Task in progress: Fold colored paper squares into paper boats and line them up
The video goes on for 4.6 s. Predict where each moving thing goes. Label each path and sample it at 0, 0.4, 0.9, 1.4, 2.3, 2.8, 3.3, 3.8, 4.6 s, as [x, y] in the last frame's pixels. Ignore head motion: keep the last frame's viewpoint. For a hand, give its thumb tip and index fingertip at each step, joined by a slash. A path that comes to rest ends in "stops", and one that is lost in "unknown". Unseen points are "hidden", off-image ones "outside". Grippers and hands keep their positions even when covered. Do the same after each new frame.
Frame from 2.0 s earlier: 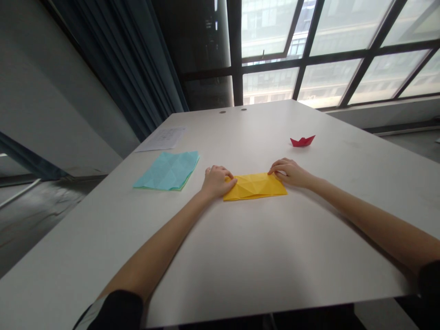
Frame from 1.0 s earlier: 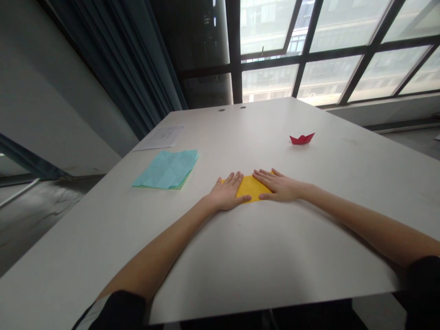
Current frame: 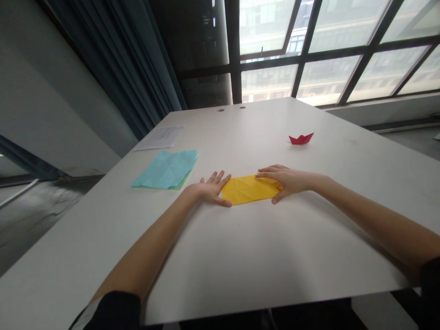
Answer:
yellow paper square: [252, 190] [250, 189] [250, 187] [252, 181] [255, 177] [252, 171] [256, 184] [254, 186] [250, 186]
left hand: [232, 207]/[230, 176] [232, 207]/[231, 176] [232, 204]/[230, 175] [228, 188]/[231, 172] [229, 170]/[226, 162] [229, 176]/[229, 168] [221, 177]/[230, 179] [248, 187]/[248, 183] [237, 200]/[231, 175]
right hand: [275, 203]/[256, 177] [269, 201]/[254, 185] [265, 190]/[259, 192] [272, 157]/[268, 157] [271, 166]/[275, 163] [273, 169]/[271, 163] [281, 171]/[272, 172] [261, 185]/[254, 180] [269, 196]/[261, 173]

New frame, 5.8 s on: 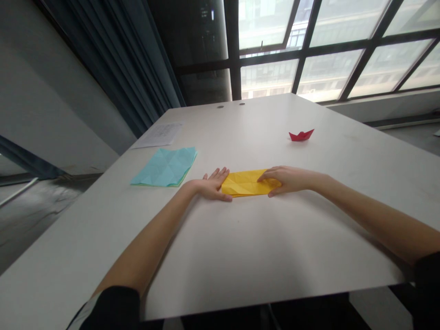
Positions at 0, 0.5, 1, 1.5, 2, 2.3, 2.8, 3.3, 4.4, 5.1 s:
yellow paper square: [250, 183] [250, 181] [254, 175] [253, 175] [252, 170] [253, 178] [253, 182] [253, 186] stops
left hand: [232, 201]/[229, 170] [233, 172]/[236, 173] [233, 171]/[232, 161] [226, 174]/[223, 172] [217, 174]/[220, 174] [214, 173]/[221, 172] [215, 173]/[221, 175] [245, 184]/[245, 181] unknown
right hand: [270, 196]/[258, 182] [264, 192]/[258, 181] [269, 159]/[268, 161] [274, 169]/[272, 162] [279, 168]/[277, 167] [282, 167]/[277, 168] [285, 169]/[274, 172] [260, 184]/[253, 178] [270, 199]/[261, 167] [267, 182]/[263, 184]

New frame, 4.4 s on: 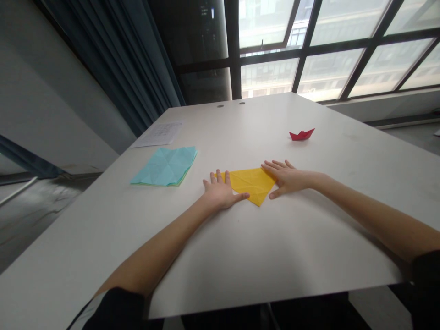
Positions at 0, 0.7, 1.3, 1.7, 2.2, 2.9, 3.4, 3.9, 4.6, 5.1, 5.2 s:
yellow paper square: [253, 183] [252, 185] [257, 170] [256, 177] [255, 177] [254, 173] [255, 181] [254, 186] stops
right hand: [270, 198]/[261, 166] [267, 181]/[263, 183] [271, 156]/[271, 155] [273, 170]/[276, 148] [275, 167]/[274, 163] [278, 168]/[280, 167] [285, 165]/[275, 167] [263, 178]/[258, 174] [265, 200]/[259, 169] [272, 198]/[256, 173] [272, 197]/[255, 172]

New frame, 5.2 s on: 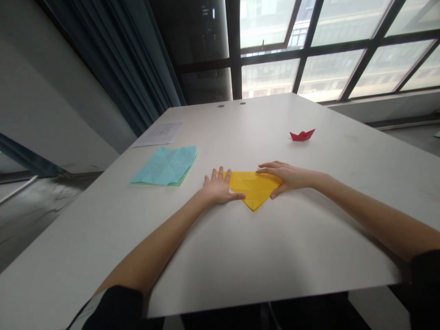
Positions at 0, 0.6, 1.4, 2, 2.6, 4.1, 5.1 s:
yellow paper square: [253, 187] [258, 176] [254, 166] [250, 166] [249, 167] [252, 181] [259, 174]
left hand: [244, 195]/[230, 170] [231, 159]/[223, 158] [229, 160]/[218, 145] [221, 157]/[225, 153] [236, 166]/[233, 160] [244, 165]/[245, 165] [251, 176]/[250, 173]
right hand: [272, 197]/[256, 173] [270, 159]/[269, 162] [274, 154]/[274, 155] [274, 157]/[271, 150] [269, 164]/[266, 157] [266, 168]/[267, 169] [266, 162]/[267, 164]

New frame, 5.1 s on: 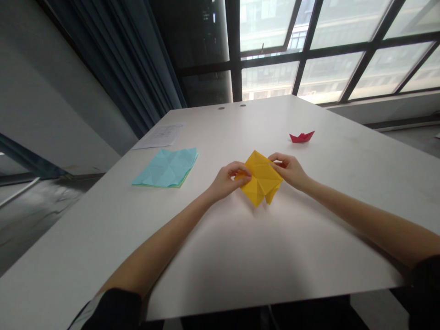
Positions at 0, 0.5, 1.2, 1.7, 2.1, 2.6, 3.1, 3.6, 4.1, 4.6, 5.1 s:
yellow paper square: [259, 177] [258, 175] [257, 174] [251, 179] [249, 181] [251, 184] [254, 186] [255, 185] [251, 175] [253, 180] [253, 179]
left hand: [252, 179]/[250, 175] [253, 174]/[253, 181] [242, 170]/[248, 171] [236, 176]/[242, 170] [244, 184]/[246, 179] [255, 198]/[247, 172] [251, 203]/[248, 175] [247, 191]/[248, 184] [251, 191]/[248, 188] [252, 190]/[250, 176] [248, 186]/[241, 173]
right hand: [266, 165]/[267, 167] [261, 174]/[262, 166] [262, 169]/[262, 164] [264, 175]/[258, 170] [261, 182]/[256, 182] [257, 193]/[251, 180] [264, 197]/[255, 181] [265, 186]/[256, 179] [265, 185]/[257, 183] [262, 186]/[256, 181] [265, 176]/[261, 171]

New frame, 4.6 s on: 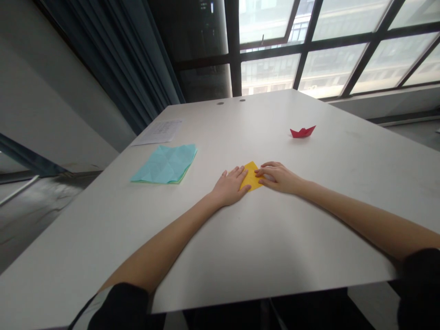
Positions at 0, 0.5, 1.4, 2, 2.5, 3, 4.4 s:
left hand: [250, 186]/[248, 172] [246, 181]/[240, 168] [239, 179]/[240, 175] [245, 183]/[248, 178] [242, 179]/[238, 182] [241, 179]/[238, 174] [237, 184]/[247, 174]
right hand: [260, 182]/[255, 177] [264, 172]/[260, 166] [269, 174]/[263, 175] [262, 182]/[256, 177] [261, 182]/[259, 177] [260, 182]/[261, 176] [259, 188]/[254, 177]

